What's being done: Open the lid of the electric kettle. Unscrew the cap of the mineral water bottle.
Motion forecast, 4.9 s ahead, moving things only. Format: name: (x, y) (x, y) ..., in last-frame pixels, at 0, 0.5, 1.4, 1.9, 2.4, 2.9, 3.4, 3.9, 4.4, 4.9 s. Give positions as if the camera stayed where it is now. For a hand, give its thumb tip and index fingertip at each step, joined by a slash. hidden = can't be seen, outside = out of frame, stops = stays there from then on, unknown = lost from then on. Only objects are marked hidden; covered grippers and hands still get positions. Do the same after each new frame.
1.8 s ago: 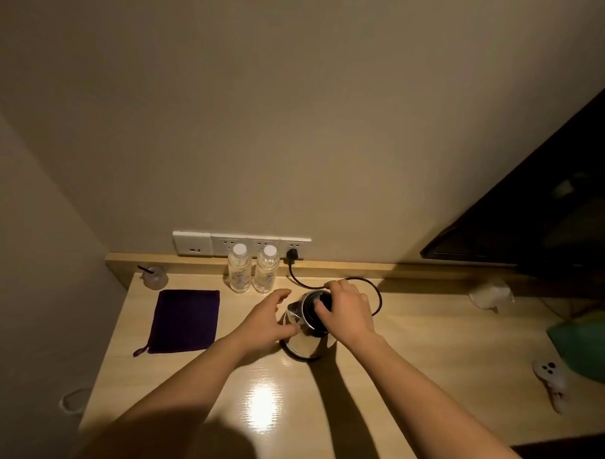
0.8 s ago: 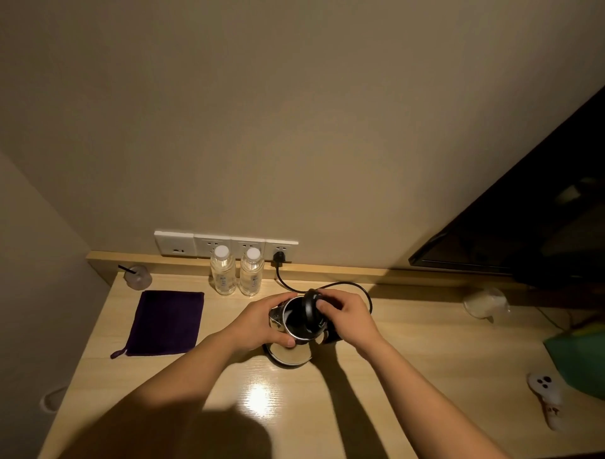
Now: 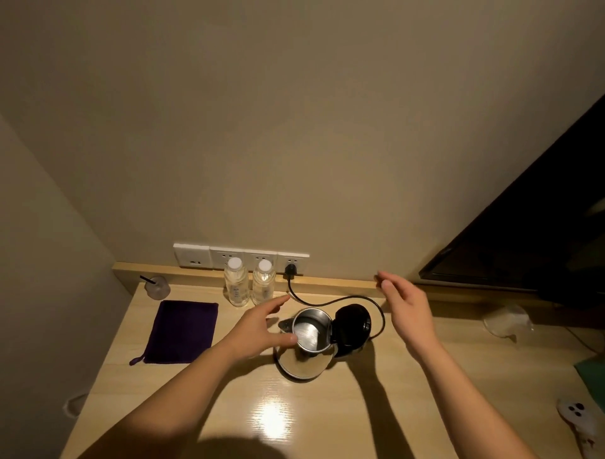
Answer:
clear plastic water bottle: (236, 284) (234, 286) (217, 314) (225, 316) (235, 315) (233, 312) (240, 315) (244, 324) (245, 323) (257, 326)
white bottle cap: (234, 262) (234, 262) (215, 277) (220, 284) (230, 285) (230, 284) (186, 301) (191, 329) stops
left hand: (296, 341)/(292, 296) (239, 269)/(241, 248) (216, 284)/(210, 274) (238, 290)/(211, 281) (235, 295)/(227, 279) (234, 290)/(248, 275) (197, 312)/(181, 296) (193, 337)/(188, 316) (201, 338)/(187, 307) (265, 345)/(251, 314)
right hand: (384, 282)/(377, 271) (244, 273)/(239, 266) (199, 319)/(210, 297) (204, 324)/(216, 304) (212, 323)/(227, 299) (210, 318)/(222, 289) (212, 327)/(230, 301) (214, 335)/(231, 313) (215, 334)/(234, 309) (225, 334)/(247, 310)

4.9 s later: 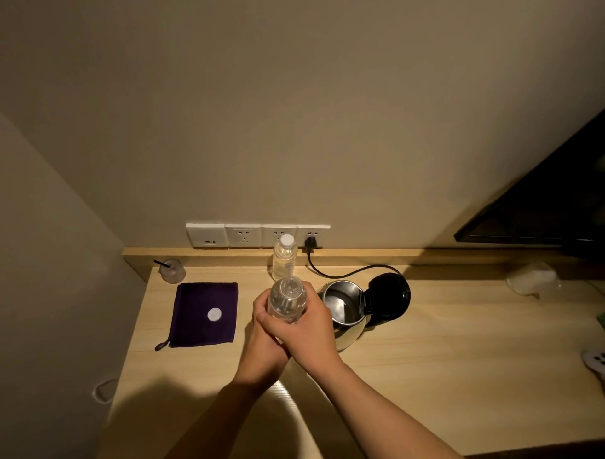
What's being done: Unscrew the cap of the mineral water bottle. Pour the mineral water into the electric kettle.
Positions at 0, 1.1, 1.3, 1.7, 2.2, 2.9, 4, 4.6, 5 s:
clear plastic water bottle: (286, 303) (309, 320) (306, 319) (311, 321) (302, 327) (298, 326) (290, 326) (288, 323) (287, 323)
left hand: (301, 322)/(281, 291) (326, 339)/(311, 302) (322, 340)/(311, 311) (320, 340)/(315, 320) (311, 341)/(313, 316) (310, 341)/(307, 324) (305, 338)/(299, 324) (305, 334)/(296, 320) (301, 335)/(295, 322)
right hand: (260, 314)/(280, 287) (336, 377)/(361, 350) (325, 372)/(358, 346) stops

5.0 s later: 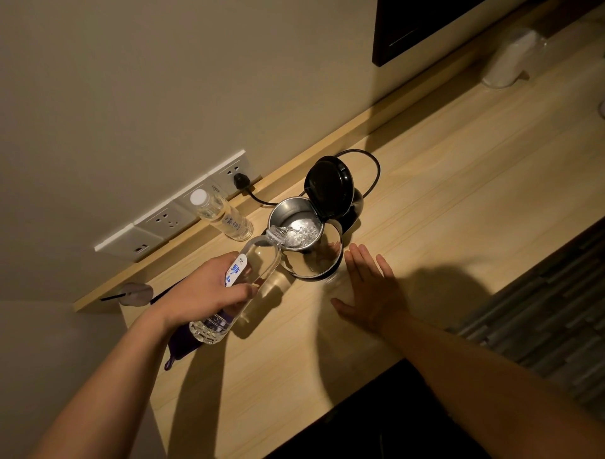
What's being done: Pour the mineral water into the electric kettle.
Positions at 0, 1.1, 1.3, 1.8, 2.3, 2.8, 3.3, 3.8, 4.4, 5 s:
clear plastic water bottle: (237, 286) (239, 293) (240, 294) (243, 295) (243, 296) (240, 295) stops

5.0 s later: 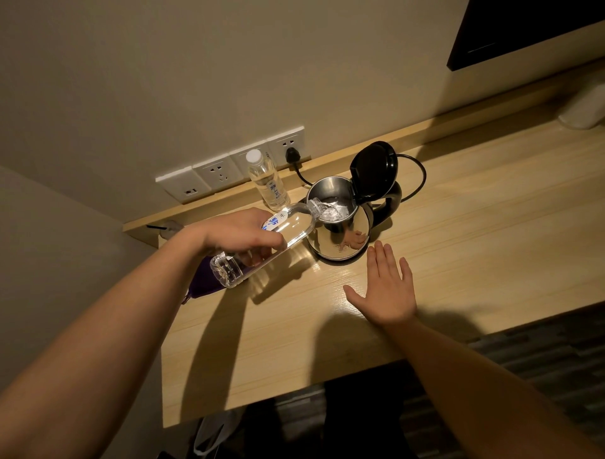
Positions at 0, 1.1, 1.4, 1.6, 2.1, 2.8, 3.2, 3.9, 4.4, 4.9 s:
clear plastic water bottle: (266, 245) (265, 243) (265, 243) (265, 243) (264, 242) (264, 241) (262, 239) (261, 236) (261, 230) (261, 215)
left hand: (283, 245)/(279, 244) (284, 243)/(279, 243) (284, 243)/(277, 243) (285, 242)/(278, 242) (284, 242)/(277, 242) (283, 241)/(274, 243) (284, 239)/(274, 242) (286, 238)/(272, 240) (286, 236)/(266, 238) (287, 227)/(264, 218)

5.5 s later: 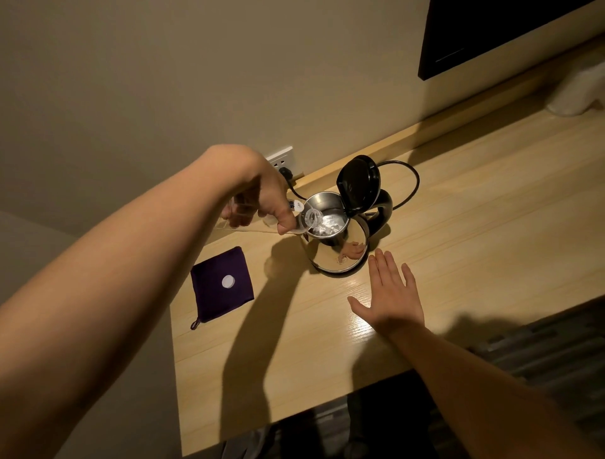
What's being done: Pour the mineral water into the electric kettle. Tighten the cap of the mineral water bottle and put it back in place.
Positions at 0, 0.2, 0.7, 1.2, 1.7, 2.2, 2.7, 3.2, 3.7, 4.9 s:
clear plastic water bottle: (260, 214) (264, 208) (268, 205) (273, 263) (281, 294) (251, 290) (243, 266) (227, 272) (226, 270) (219, 266)
white bottle cap: (228, 281) (228, 281) (228, 281) (228, 281) (228, 281) (228, 281) (205, 264) (171, 239) (170, 227) hidden
left hand: (281, 230)/(257, 219) (282, 228)/(257, 210) (285, 224)/(266, 207) (290, 263)/(287, 253) (297, 291)/(277, 274) (234, 308)/(221, 290) (230, 276)/(225, 272) (181, 242)/(169, 236) (180, 232)/(167, 214) (154, 191)/(168, 202)
right hand: (352, 294)/(376, 255) (352, 295)/(375, 255) (352, 294)/(376, 257) (352, 292)/(375, 253) (293, 289)/(302, 259) (227, 285)/(237, 263) (219, 268)/(231, 243) (196, 271)/(206, 248) (175, 260)/(194, 231) (172, 236)/(182, 232)

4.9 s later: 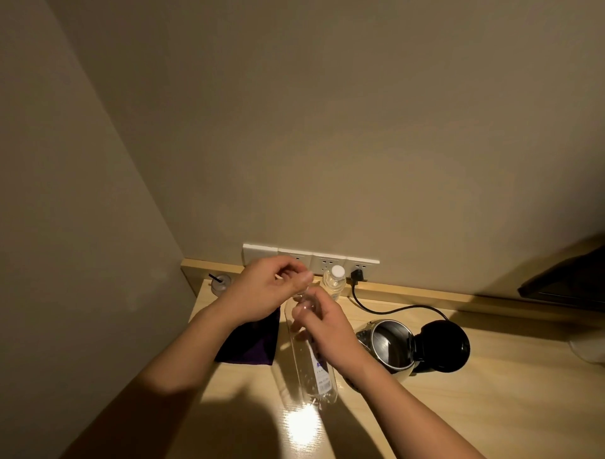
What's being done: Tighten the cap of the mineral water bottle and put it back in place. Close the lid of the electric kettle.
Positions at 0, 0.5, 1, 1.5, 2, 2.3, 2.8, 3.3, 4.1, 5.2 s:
black kettle lid: (444, 345) (444, 345) (444, 345) (444, 345) (444, 345) (444, 345) (444, 345) (444, 345) (391, 344) (392, 343)
clear plastic water bottle: (311, 352) (314, 359) (310, 348) (300, 317) (303, 286) stops
white bottle cap: hidden hidden hidden (295, 285) (307, 267) (306, 272) (310, 267) stops
left hand: (312, 272)/(306, 279) (318, 266)/(283, 286) (313, 276)/(278, 293) (301, 298)/(301, 284) (311, 282)/(312, 263) (308, 287)/(314, 265) (307, 286)/(297, 248) (377, 375)/(364, 310) (384, 376)/(377, 322) (384, 381)/(369, 319)
right hand: (294, 308)/(294, 303) (295, 305)/(283, 309) (279, 328)/(285, 308) (282, 314)/(298, 283) (314, 277)/(310, 259) (315, 274)/(308, 266) (340, 266)/(338, 251) (456, 381)/(451, 318) (388, 365)/(381, 314) (391, 369)/(381, 313)

